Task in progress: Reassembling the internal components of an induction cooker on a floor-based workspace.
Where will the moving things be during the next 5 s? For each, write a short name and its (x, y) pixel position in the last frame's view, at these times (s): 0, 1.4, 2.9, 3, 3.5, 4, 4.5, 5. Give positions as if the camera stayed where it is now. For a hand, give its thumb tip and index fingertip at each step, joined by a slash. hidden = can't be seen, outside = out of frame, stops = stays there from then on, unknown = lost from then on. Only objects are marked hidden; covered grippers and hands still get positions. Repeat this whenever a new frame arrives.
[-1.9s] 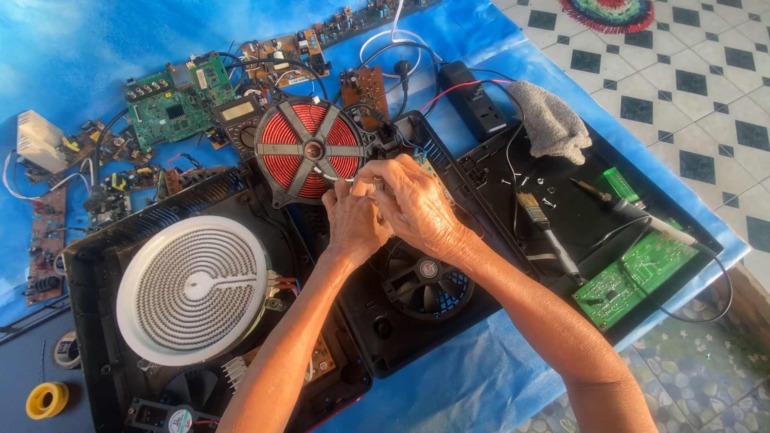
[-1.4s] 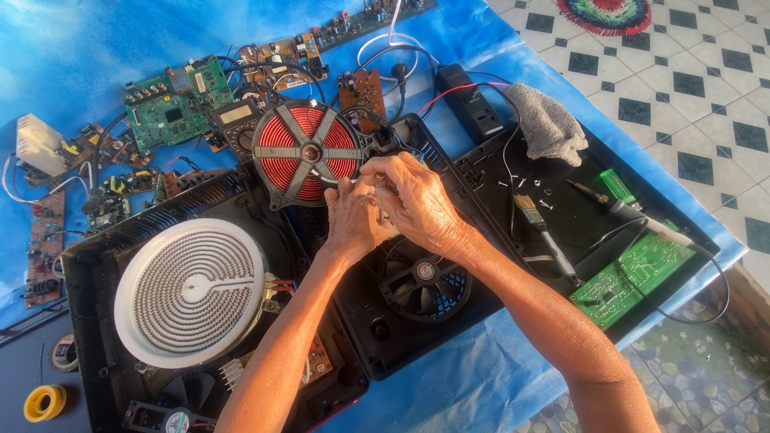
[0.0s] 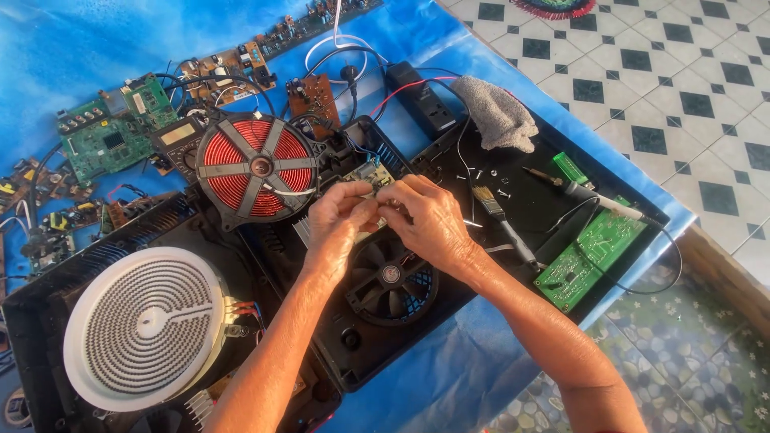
screwdriver with amber handle: (433, 214) (510, 144) (434, 171) (441, 175) (443, 186) (421, 189) (430, 178) (423, 173)
left hand: (374, 203)/(371, 189) (310, 267)/(315, 274) (315, 269)/(311, 256) (316, 269)/(312, 257) (328, 286)/(322, 272) (345, 385)/(334, 360) (348, 392)/(339, 366) (352, 389)/(342, 367)
right hand: (381, 208)/(382, 201) (513, 148)/(512, 149) (433, 164)/(433, 158) (441, 166)/(441, 160) (434, 185)/(437, 180) (422, 195)/(416, 187) (388, 188)/(389, 186) (380, 185)/(385, 184)

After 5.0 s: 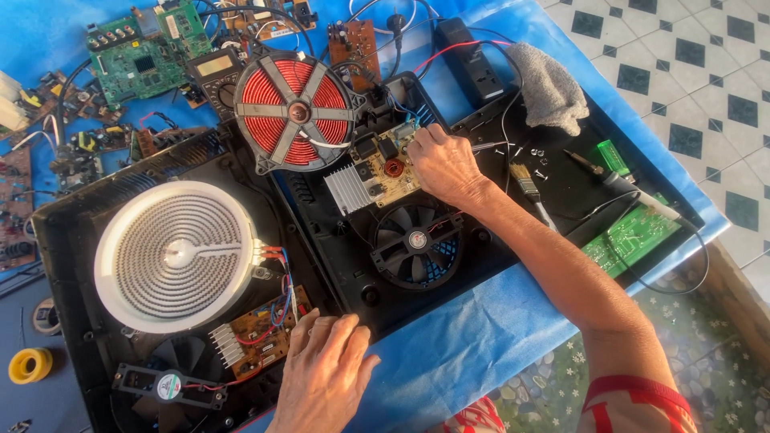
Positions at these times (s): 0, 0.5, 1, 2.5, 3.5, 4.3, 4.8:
screwdriver with amber handle: (469, 148) (467, 147) (478, 144) (482, 178) (379, 192) (356, 180) (352, 181)
left hand: (371, 364)/(365, 342) (374, 360)/(365, 339) (368, 353)/(361, 333) (335, 242)/(328, 223) (334, 211)/(346, 196) (357, 201)/(345, 203) (356, 201)/(342, 206)
right hand: (419, 154)/(425, 154) (418, 152)/(422, 152) (416, 150)/(423, 150) (456, 185)/(464, 168) (359, 193)/(363, 188) (337, 186)/(347, 182) (336, 188)/(345, 184)

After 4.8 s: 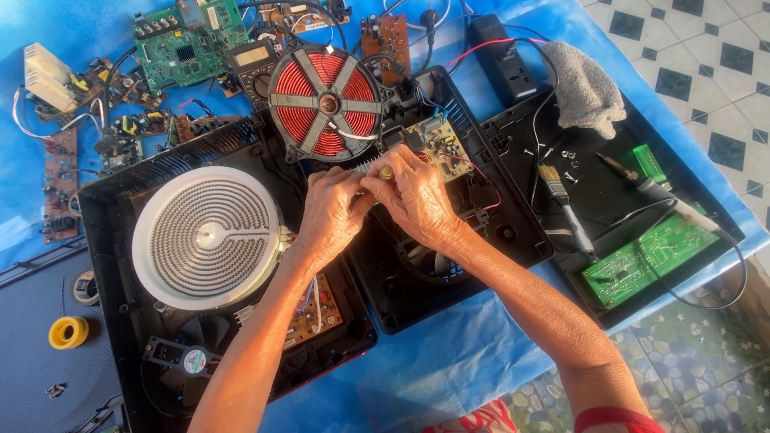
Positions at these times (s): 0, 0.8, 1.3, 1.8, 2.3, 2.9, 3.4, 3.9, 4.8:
screwdriver with amber handle: (381, 174) (372, 169) (362, 167) (367, 170) (364, 167) (367, 166) (363, 169) (348, 167) (374, 159)
left hand: (384, 194)/(370, 199) (378, 188)/(362, 197) (379, 183)/(366, 189) (377, 183)/(368, 195) (381, 177)/(362, 191) (382, 185)/(371, 187) (382, 183)/(363, 191) (375, 174)/(354, 190) (384, 180)/(379, 179)
right hand: (365, 180)/(374, 177) (352, 175)/(374, 163) (350, 174)/(350, 158) (350, 179)/(374, 165) (356, 180)/(355, 165) (355, 184)/(366, 160) (352, 182)/(355, 168) (349, 180)/(345, 146) (360, 175)/(380, 170)

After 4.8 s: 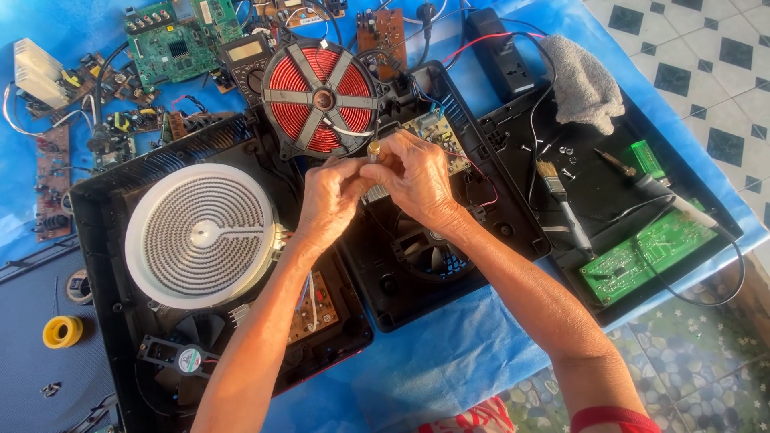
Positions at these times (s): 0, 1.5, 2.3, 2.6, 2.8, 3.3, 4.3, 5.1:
screwdriver with amber handle: (372, 153) (368, 155) (360, 156) (362, 154) (363, 156) (354, 156) (362, 151) (341, 156)
left hand: (382, 174)/(377, 173) (374, 164)/(356, 179) (379, 173)/(363, 179) (374, 170)/(359, 185) (372, 171)/(356, 185) (377, 184)/(348, 178) (376, 174)/(364, 183) (364, 171)/(345, 185)
right hand: (358, 169)/(377, 163) (354, 175)/(375, 160) (349, 172)/(360, 166) (344, 174)/(364, 155) (344, 170)/(366, 158) (344, 173)/(346, 160) (347, 166)/(369, 160) (332, 172)/(350, 160)

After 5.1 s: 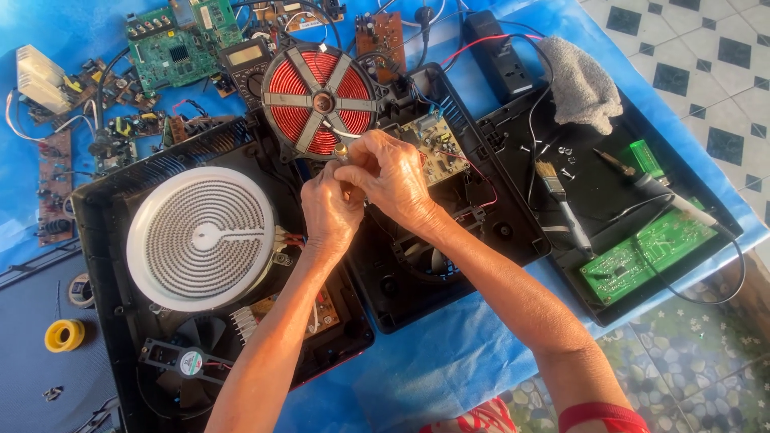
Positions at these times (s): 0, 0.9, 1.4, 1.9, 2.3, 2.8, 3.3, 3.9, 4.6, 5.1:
screwdriver with amber handle: (343, 158) (364, 157) (354, 156) (350, 163) (356, 155) stops
left hand: (366, 173)/(347, 187) (375, 179)/(360, 191) (374, 178)/(360, 186) (365, 178)/(353, 189) (377, 183)/(365, 180) (374, 179)/(362, 191) (371, 176)/(354, 192) (380, 188)/(368, 193) (369, 180)/(360, 194) (365, 181)/(362, 195)
right hand: (334, 173)/(352, 162) (344, 175)/(366, 165) (345, 174)/(347, 167) (342, 177)/(353, 167) (347, 175)/(349, 162) (348, 176)/(362, 167) (342, 176)/(362, 161) (354, 180)/(356, 168) (346, 182)/(357, 170) (352, 178)/(361, 165)

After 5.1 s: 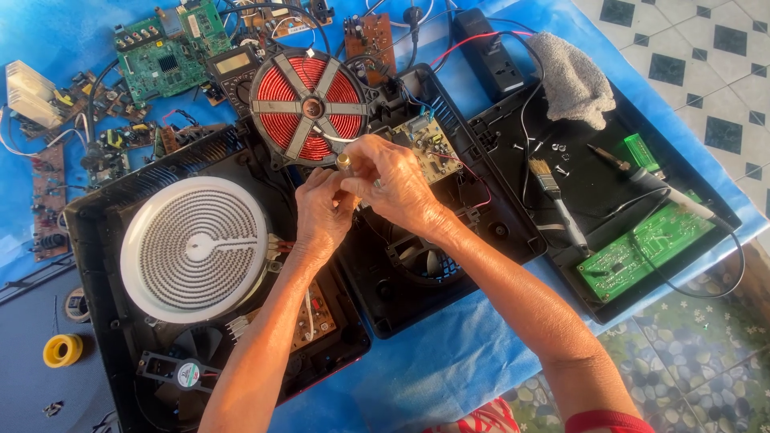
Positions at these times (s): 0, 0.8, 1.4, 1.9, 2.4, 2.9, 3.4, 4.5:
screwdriver with amber handle: (343, 164) (345, 165) (348, 158) (345, 161) (350, 162) (352, 163) (358, 168) (503, 150)
left hand: (353, 184)/(350, 198) (357, 190)/(348, 198) (357, 189)/(350, 197) (362, 202)/(353, 197) (358, 202)/(356, 185) (362, 195)/(356, 189) (368, 197)/(357, 192) (364, 187)/(359, 193)
right hand: (337, 182)/(346, 169) (334, 184)/(347, 168) (334, 178)/(352, 170) (339, 183)/(353, 170) (346, 185)/(354, 167) (340, 180)/(353, 173) (337, 182)/(364, 185) (481, 148)/(467, 159)

